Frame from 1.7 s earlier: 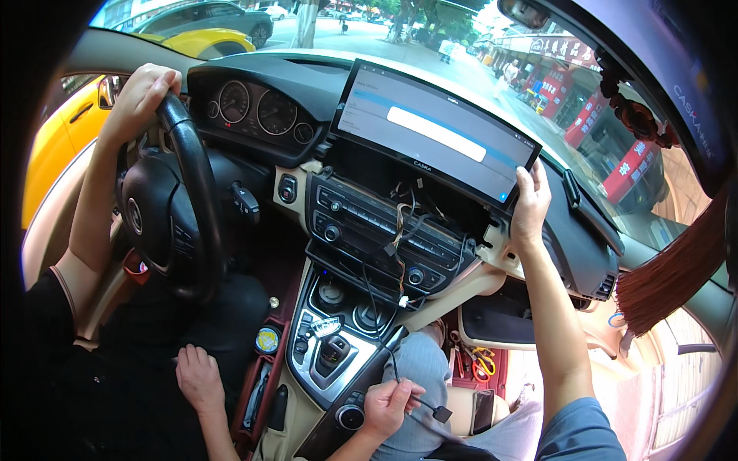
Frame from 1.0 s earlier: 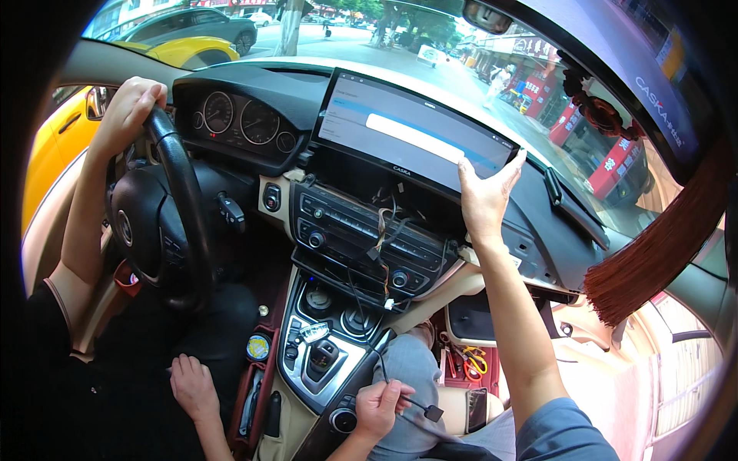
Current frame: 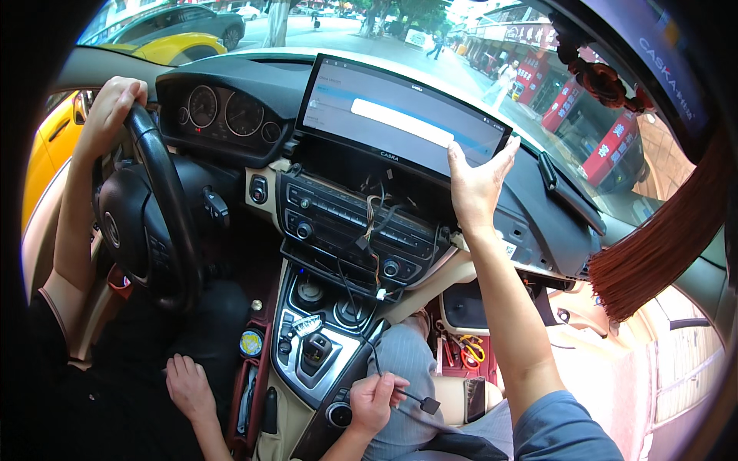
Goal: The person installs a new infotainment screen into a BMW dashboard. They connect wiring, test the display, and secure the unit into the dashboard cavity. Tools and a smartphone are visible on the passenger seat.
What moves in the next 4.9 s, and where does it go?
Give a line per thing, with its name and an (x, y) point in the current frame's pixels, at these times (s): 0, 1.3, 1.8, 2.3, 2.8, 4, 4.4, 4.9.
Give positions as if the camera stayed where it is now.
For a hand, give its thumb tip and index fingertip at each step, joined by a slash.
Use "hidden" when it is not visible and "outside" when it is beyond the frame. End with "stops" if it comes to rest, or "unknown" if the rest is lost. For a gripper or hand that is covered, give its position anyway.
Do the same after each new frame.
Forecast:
left hand: (386, 374)/(403, 384) (387, 376)/(404, 387) (387, 374)/(404, 386) (389, 375)/(406, 384) (389, 375)/(406, 384) (384, 372)/(399, 369) (420, 389)/(417, 394) (422, 386)/(419, 395)
right hand: (450, 148)/(519, 139) (464, 164)/(514, 149) (466, 163)/(511, 148) (466, 164)/(510, 147) (469, 164)/(511, 147) (477, 250)/(515, 213) (420, 371)/(411, 359) (382, 78)/(386, 62)

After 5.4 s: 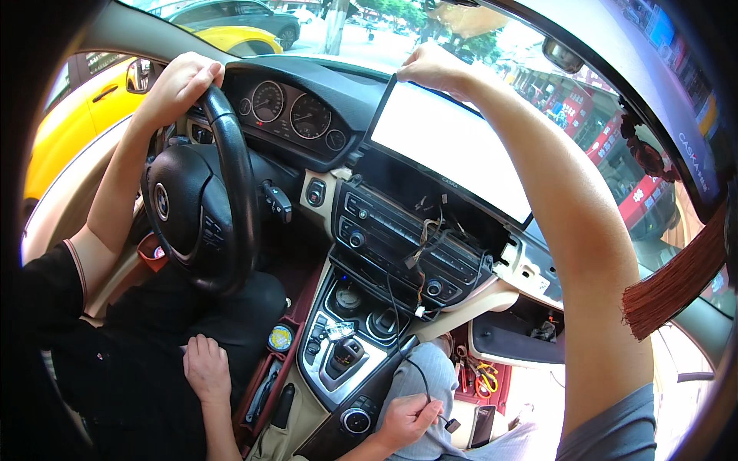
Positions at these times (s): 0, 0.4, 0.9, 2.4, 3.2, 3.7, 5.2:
black cable with square end: (428, 398) (427, 398) (425, 397) (425, 408) (426, 409) (420, 401) (395, 373)
left hand: (440, 403)/(435, 414) (439, 403)/(433, 414) (433, 400)/(434, 411) (428, 399)/(430, 409) (426, 398)/(427, 409) (429, 403)/(433, 403) (396, 374)/(408, 382)
right hand: (395, 75)/(412, 82) (397, 73)/(415, 85) (392, 74)/(406, 71) (507, 106)/(508, 93) (562, 157)/(554, 146) (491, 387)/(486, 379) (469, 420)/(484, 403)

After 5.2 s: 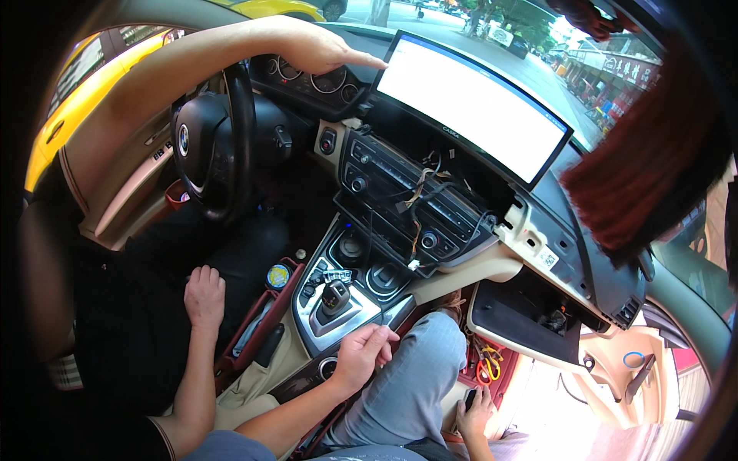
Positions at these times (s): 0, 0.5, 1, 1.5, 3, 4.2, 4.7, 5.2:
white smartphone with ring on back: (470, 401) (473, 399) (474, 399) (470, 411) hidden (440, 369) stops
left hand: (381, 329)/(393, 341) (390, 334)/(399, 345) (394, 340)/(394, 335) (369, 339)/(356, 311) (373, 365)/(387, 332) (420, 366)/(454, 354) (403, 372)/(422, 353) (406, 364)/(425, 350)
right hand: (461, 404)/(480, 388) (467, 400)/(483, 386) (465, 401)/(480, 385) (491, 403)/(492, 395) (536, 443)/(538, 436) (655, 313)/(657, 302) unknown

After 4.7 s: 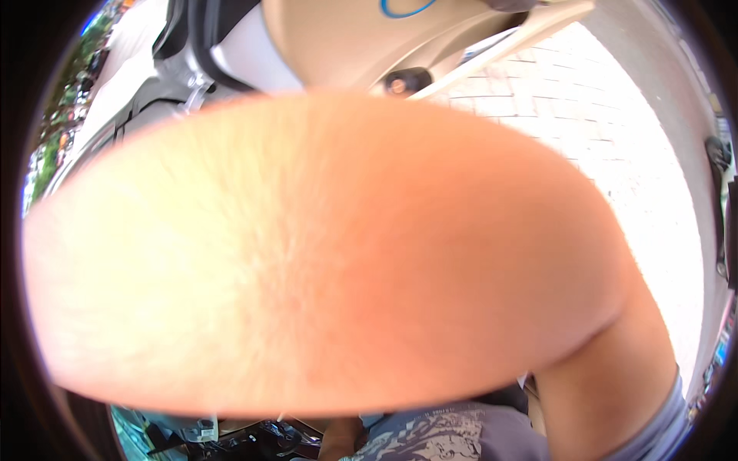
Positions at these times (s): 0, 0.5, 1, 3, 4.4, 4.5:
white smartphone with ring on back: (344, 365) (344, 373) (343, 381) (395, 397) stops
left hand: (355, 362)/(335, 350) (348, 358)/(334, 343) (355, 382)/(326, 382) (315, 267)/(305, 252) (314, 294)/(308, 286) (316, 294)/(310, 286)

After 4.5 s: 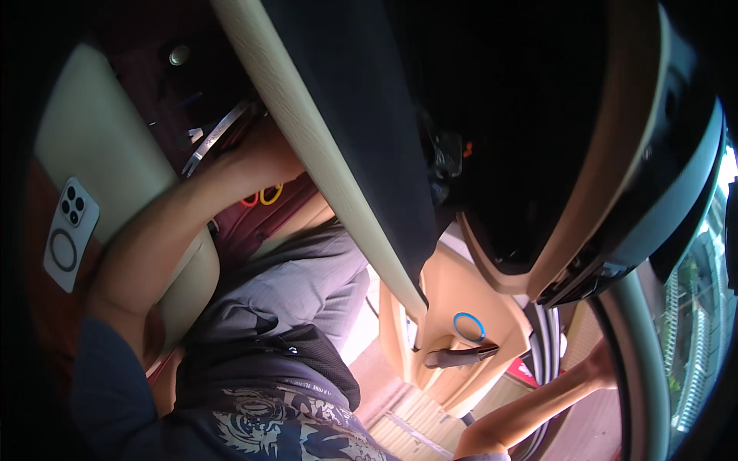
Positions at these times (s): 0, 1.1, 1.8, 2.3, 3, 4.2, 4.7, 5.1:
small metal screwdriver bit: hidden (529, 236) (524, 240) (488, 224) (492, 215) (487, 202) (493, 212) (505, 216)
left hand: (319, 152)/(327, 141) (525, 240)/(527, 227) (515, 243)/(518, 226) (489, 216)/(490, 217) (491, 211)/(489, 218) (488, 184)/(480, 215) (496, 191)/(490, 223) (507, 211)/(507, 218)
right hand: (645, 371)/(651, 342) (658, 373)/(667, 328) (646, 365)/(653, 334) (622, 316)/(630, 299) (619, 321)/(627, 300) (620, 322)/(626, 294) (628, 339)/(635, 308) (638, 349)/(646, 319)

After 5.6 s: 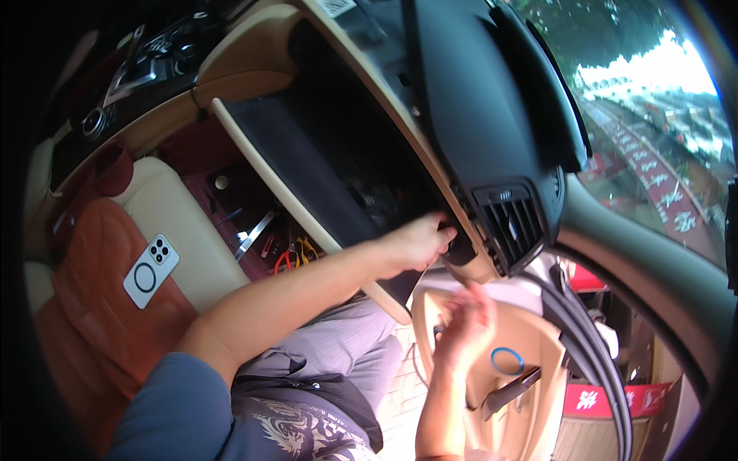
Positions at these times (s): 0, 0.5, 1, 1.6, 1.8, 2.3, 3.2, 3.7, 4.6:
left hand: (454, 231)/(457, 232) (447, 231)/(444, 228) stops
right hand: (470, 298)/(468, 286) (439, 245)/(429, 228) (440, 243)/(431, 223) (438, 242)/(428, 223) (437, 243)/(429, 224) (443, 239)/(439, 221) (441, 236)/(437, 218) (441, 235)/(433, 216) (447, 236)/(444, 220)

